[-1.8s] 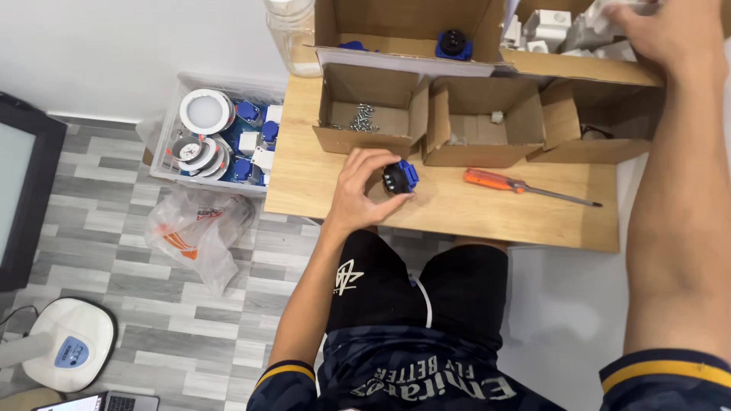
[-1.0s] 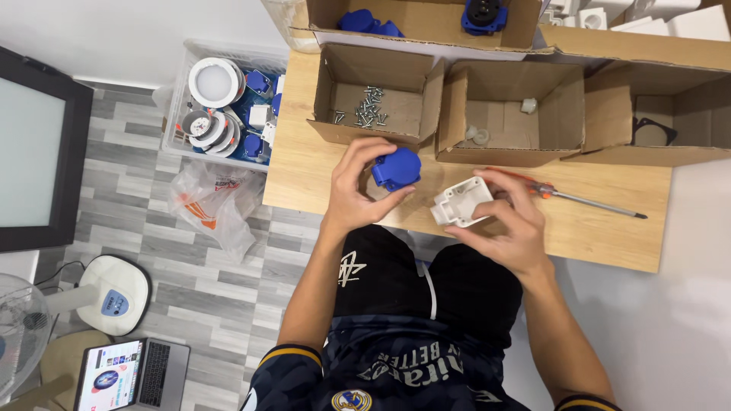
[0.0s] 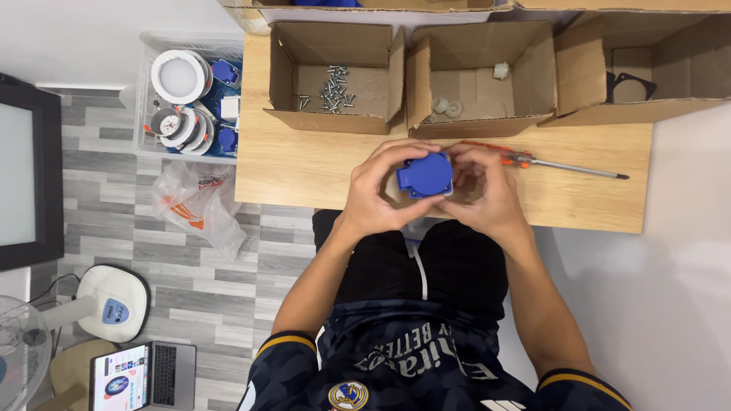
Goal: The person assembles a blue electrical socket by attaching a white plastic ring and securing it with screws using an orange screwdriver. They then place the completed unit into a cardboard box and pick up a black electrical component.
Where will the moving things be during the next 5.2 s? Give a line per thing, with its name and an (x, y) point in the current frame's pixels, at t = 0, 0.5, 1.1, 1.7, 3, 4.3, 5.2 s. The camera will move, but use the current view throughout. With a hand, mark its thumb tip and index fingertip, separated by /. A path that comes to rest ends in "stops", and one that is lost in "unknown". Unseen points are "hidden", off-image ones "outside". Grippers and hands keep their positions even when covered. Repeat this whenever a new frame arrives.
left hand: (446, 198)/(429, 153) (446, 199)/(440, 156) (446, 201)/(441, 155) (445, 198)/(442, 164) (425, 218)/(438, 178) (438, 211)/(430, 161) (442, 211)/(427, 159)
right hand: (430, 193)/(458, 157) (431, 195)/(460, 150) (431, 192)/(452, 154) (432, 200)/(443, 152) (496, 99)/(472, 93) (462, 208)/(464, 192) (454, 201)/(450, 195)

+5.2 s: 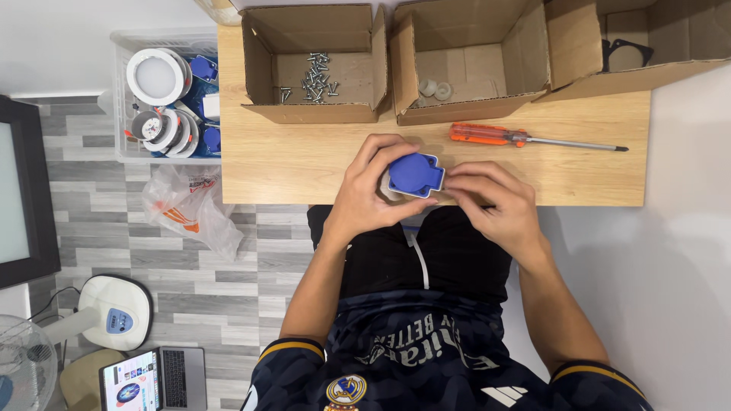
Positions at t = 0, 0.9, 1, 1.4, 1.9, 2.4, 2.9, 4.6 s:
blue socket with black insert: (415, 175) (412, 177) (411, 176) (413, 177) (412, 175) (416, 184) (417, 190) (404, 169)
white socket housing: (411, 182) (413, 181) (412, 181) (413, 182) (414, 179) (418, 186) (418, 192) (395, 174)
orange screwdriver: (521, 138) (521, 138) (521, 138) (521, 138) (521, 138) (521, 138) (521, 138) (627, 186)
left hand: (437, 198)/(418, 145) (435, 199)/(414, 150) (436, 198)/(413, 149) (437, 198)/(415, 149) (437, 198)/(414, 148) (439, 208)/(419, 157) (438, 211)/(422, 165) (419, 194)/(403, 140)
right hand: (449, 186)/(445, 181) (447, 195)/(457, 163) (443, 194)/(450, 166) (446, 186)/(454, 169) (453, 168)/(463, 177) (448, 184)/(454, 172) (455, 158)/(451, 188) (659, 196)/(643, 188)

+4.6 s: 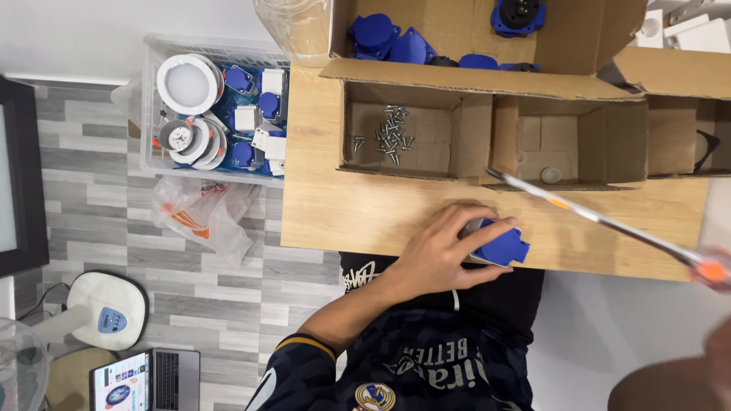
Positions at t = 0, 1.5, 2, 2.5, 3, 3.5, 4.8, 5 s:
white socket housing: (484, 242) (498, 244) (498, 244) (498, 244) (498, 244) (500, 244) (493, 243) (494, 243)
orange screwdriver: (674, 252) (674, 230) (665, 273) (653, 269) (646, 255) (671, 259) (630, 224) (631, 232)
small metal screw: (490, 170) (501, 173) (503, 239) (493, 231) (507, 238) (617, 287) (587, 269) (581, 267)
left hand: (512, 269)/(510, 221) (482, 252)/(471, 217) (515, 253)/(511, 228) (499, 241)/(500, 230) (498, 236)/(509, 234) (548, 276)/(541, 220) (538, 274)/(533, 228) (539, 275)/(533, 229)
right hand: (713, 273)/(698, 262) outside outside outside outside outside (622, 239)/outside (618, 226)/outside

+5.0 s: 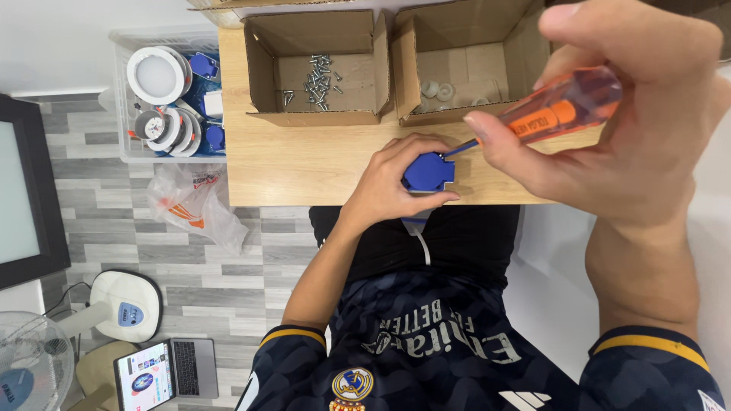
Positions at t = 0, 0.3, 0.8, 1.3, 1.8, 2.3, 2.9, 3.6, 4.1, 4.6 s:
orange screwdriver: (512, 127) (509, 120) (505, 131) (518, 137) (516, 143) (517, 136) (508, 155) (506, 124) (510, 127) (504, 155)
right hand: (471, 109)/(563, 24) (451, 149)/(541, 57) (509, 147)/(550, 35) (440, 128)/(539, 84) (525, 157)/(519, 74) (441, 111)/(546, 34) (522, 171)/(512, 99) (467, 141)/(512, 48) (486, 137)/(525, 55) (425, 203)/(517, 76)

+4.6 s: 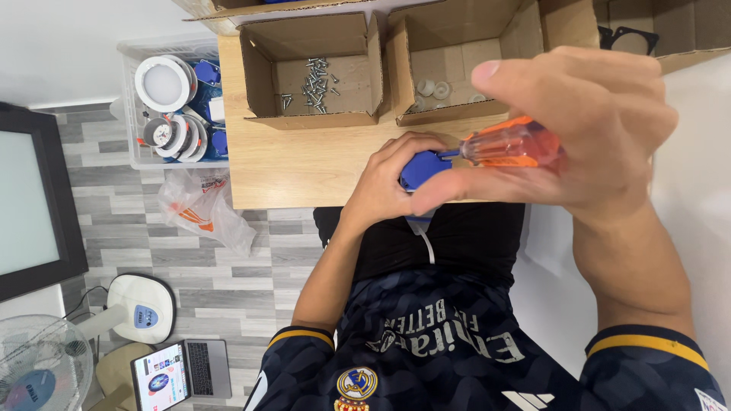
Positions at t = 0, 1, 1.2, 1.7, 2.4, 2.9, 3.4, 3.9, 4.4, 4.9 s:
orange screwdriver: (489, 148) (499, 139) (494, 136) (501, 151) (502, 131) (487, 140) (486, 133) (480, 133) (476, 137) (516, 129)
right hand: (414, 199)/(499, 69) (412, 155)/(491, 67) (409, 164)/(501, 76) (541, 156)/(491, 108) (431, 166)/(510, 62) (514, 150)/(494, 87) (486, 150)/(509, 64) (507, 140)/(497, 80) (456, 160)/(574, 40) (500, 119)/(521, 111)

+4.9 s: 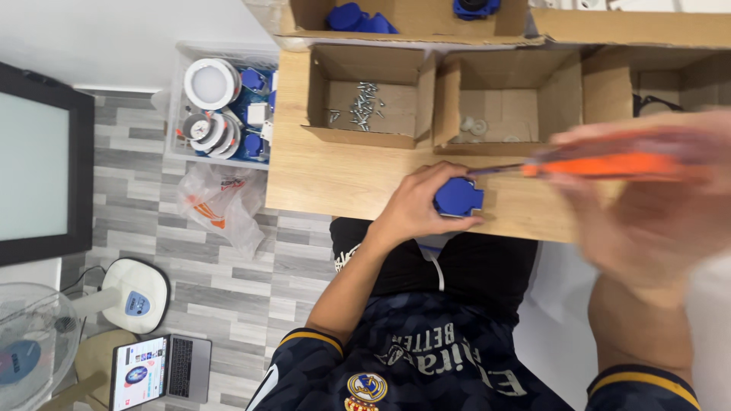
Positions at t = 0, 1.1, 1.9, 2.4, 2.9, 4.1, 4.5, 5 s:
orange screwdriver: (560, 167) (446, 114) (589, 200) (569, 219) (573, 224) (513, 263) (458, 260) (371, 240)
small metal screw: hidden (375, 99) (444, 148) (434, 185) (431, 187) (439, 263) (439, 261) (440, 256)
left hand: (482, 223)/(469, 177) (481, 222)/(473, 176) (437, 193)/(424, 165) (439, 193)/(438, 180) (434, 192)/(435, 179) (450, 277)/(455, 257) (467, 273)/(467, 229) (390, 259)/(302, 217)
right hand: (547, 156)/(566, 152) (454, 129)/(489, 116) (630, 215)/(692, 225) (612, 235)/(661, 236) (613, 243)/(679, 244) (532, 279)/(559, 237) (445, 273)/(468, 236) (450, 225)/(468, 169)

